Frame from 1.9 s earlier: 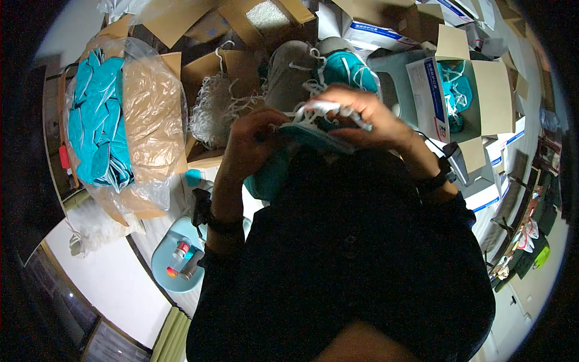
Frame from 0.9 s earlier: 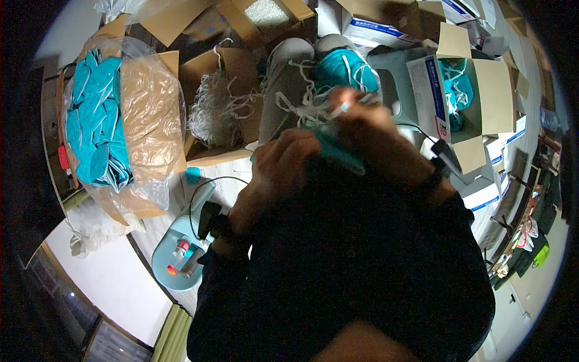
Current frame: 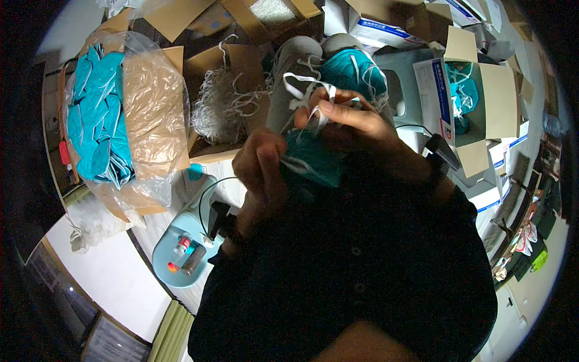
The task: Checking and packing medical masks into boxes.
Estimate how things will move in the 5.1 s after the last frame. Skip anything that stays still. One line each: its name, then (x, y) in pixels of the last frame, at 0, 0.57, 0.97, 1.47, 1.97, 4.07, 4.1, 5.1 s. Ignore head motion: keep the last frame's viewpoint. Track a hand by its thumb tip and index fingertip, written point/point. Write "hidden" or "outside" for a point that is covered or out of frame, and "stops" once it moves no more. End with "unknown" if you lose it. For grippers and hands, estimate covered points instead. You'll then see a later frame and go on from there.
stack of strapless teal masks: hidden (245, 178) (252, 158) (221, 159) (284, 122) hidden hidden hidden
teal mask: (313, 161) (235, 144) (243, 139) (217, 142) (274, 100) hidden hidden hidden
bunch of white ear loops: (309, 98) (280, 129) (295, 123) (311, 117) hidden (312, 77) stops
teal mask: hidden hidden hidden hidden hidden (358, 107) (360, 109) (295, 82)
left hand: (273, 149)/(277, 144) (173, 118)/(196, 122) (195, 120)/(208, 122) (168, 127)/(183, 134) (263, 115)/(265, 105) (344, 124)/(350, 119) (339, 121)/(344, 117) (286, 87)/(276, 83)
right hand: (318, 109)/(309, 121) (285, 147)/(274, 130) (291, 104)/(286, 114) (326, 159)/(320, 121) (286, 124)/(284, 100) (351, 47)/(358, 53) (351, 50)/(356, 56) (338, 72)/(342, 60)

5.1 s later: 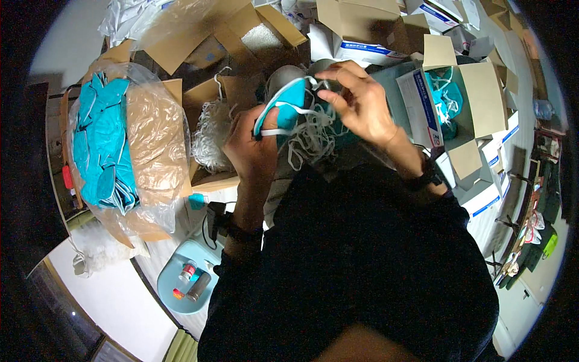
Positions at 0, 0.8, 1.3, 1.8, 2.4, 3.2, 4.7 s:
teal mask: (284, 107) (283, 115) (273, 107) (218, 142) (281, 184) (332, 168) (316, 177)
teal mask: hidden hidden hidden (343, 126) (354, 117) (324, 97) (345, 83)
left hand: (276, 112)/(268, 110) (277, 127)/(274, 103) (282, 125)/(274, 103) (197, 135)/(192, 124) (285, 137)/(282, 132) (329, 116)/(329, 116) (336, 128)/(327, 122)
right hand: (322, 95)/(324, 83) (300, 125)/(290, 101) (297, 134)/(298, 128) (364, 111)/(363, 107) (376, 115)/(383, 113) (342, 108)/(335, 103) (360, 76)/(358, 74)

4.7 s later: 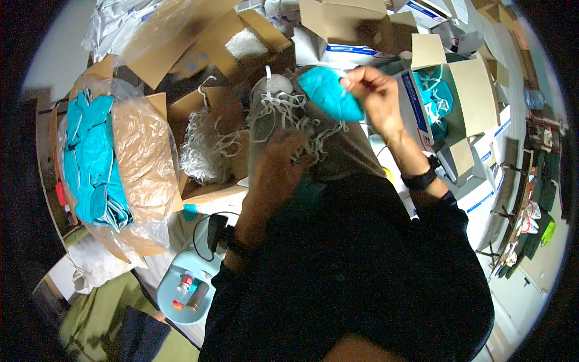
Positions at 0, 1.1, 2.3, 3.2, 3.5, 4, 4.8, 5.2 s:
bunch of white ear loops: (291, 119) (291, 119) (291, 119) (291, 119) (291, 119) (291, 119) (323, 172) (183, 135)
teal mask: (303, 195) (292, 184) (243, 150) hidden hidden hidden hidden hidden
teal mask: (330, 93) (283, 111) (244, 143) hidden hidden hidden hidden hidden
bunch of teal masks with ear loops: (435, 98) (435, 98) (435, 98) (435, 98) (435, 98) (421, 87) (429, 89) (433, 93)
left hand: (321, 143)/(312, 137) (277, 129)/(276, 140) (204, 133)/(240, 128) (143, 136)/(153, 127) (201, 174)/(197, 163) (216, 171)/(213, 164) (301, 188)/(306, 167) (194, 152)/(170, 136)
right hand: (346, 85)/(344, 83) (299, 140)/(299, 134) (267, 162)/(260, 142) (395, 89)/(389, 88) (427, 108)/(436, 106) (410, 101)/(417, 96) (425, 107)/(435, 104) (429, 99)/(430, 103)

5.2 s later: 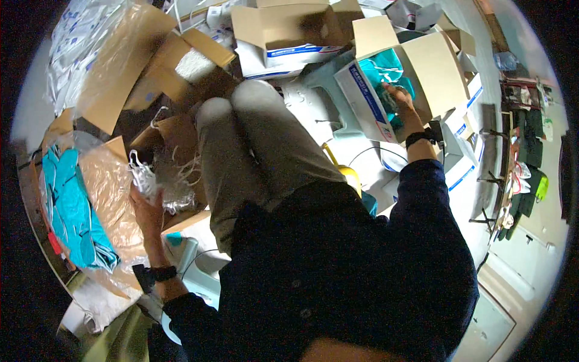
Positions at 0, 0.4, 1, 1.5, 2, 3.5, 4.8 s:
bunch of teal masks with ear loops: (387, 78) (392, 77) (433, 73) (288, 131) (246, 189) stops
teal mask with ear loops: hidden hidden hidden hidden (233, 139) (237, 54) (213, 47)
left hand: (157, 190)/(133, 180) (185, 194)/(167, 179) (196, 183)/(184, 171) (190, 168)/(174, 139) (217, 143)/(214, 136) (214, 103)/(204, 103) (255, 100)/(242, 104)
right hand: (386, 85)/(389, 88) (376, 70)/(377, 74) (432, 74)/(437, 78) (317, 123)/(316, 104) (281, 150)/(275, 137) (259, 51)/(255, 51) (235, 42)/(230, 38)

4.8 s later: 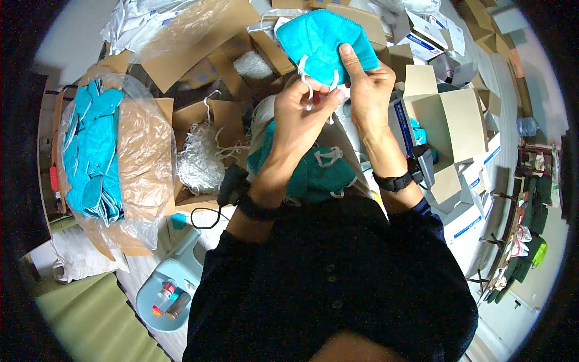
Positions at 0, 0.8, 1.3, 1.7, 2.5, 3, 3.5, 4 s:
teal mask with ear loops: (326, 45) (301, 110) (305, 114) (317, 122) (330, 118) (355, 107) (348, 118) (342, 127)
teal mask with ear loops: hidden hidden hidden hidden (284, 138) (304, 122) (303, 102) (310, 112)
left hand: (343, 97)/(332, 96) (298, 99)/(309, 121) (278, 132)/(278, 155) (262, 155)/(261, 177) (273, 153)/(264, 155) (276, 129)/(273, 133) (304, 148)/(306, 148) (266, 135)/(282, 143)
right hand: (345, 49)/(338, 45) (306, 109)/(300, 109) (327, 76)/(333, 80) (353, 72)/(353, 76) (329, 98)/(321, 104) (301, 103)/(302, 110) (305, 85)/(305, 91) (318, 85)/(321, 90)

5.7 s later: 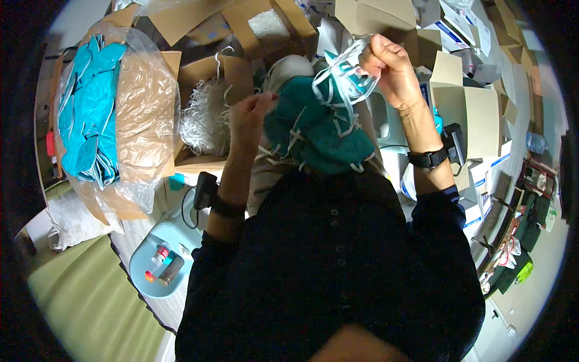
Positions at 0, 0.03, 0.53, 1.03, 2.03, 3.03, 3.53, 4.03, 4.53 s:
teal mask with ear loops: (297, 101) (297, 101) (318, 80) (331, 39) (328, 52) (362, 76) (331, 95) (358, 90) (373, 93)
teal mask with ear loops: hidden hidden hidden hidden hidden hidden hidden (341, 138) (348, 123)
left hand: (275, 95)/(278, 100) (272, 93)/(271, 98) (289, 86)/(282, 81) (299, 60)/(291, 61) (284, 75)/(290, 102) (281, 116)/(277, 138) (285, 93)/(280, 111) (295, 92)/(308, 100) (336, 115)/(328, 109)
right hand: (371, 41)/(366, 53) (371, 41)/(366, 52) (347, 65)/(342, 47) (355, 36)/(354, 36) (363, 26)/(356, 29) (367, 29)/(366, 31) (340, 54)/(336, 67) (390, 31)/(373, 38) (392, 40)/(380, 51)

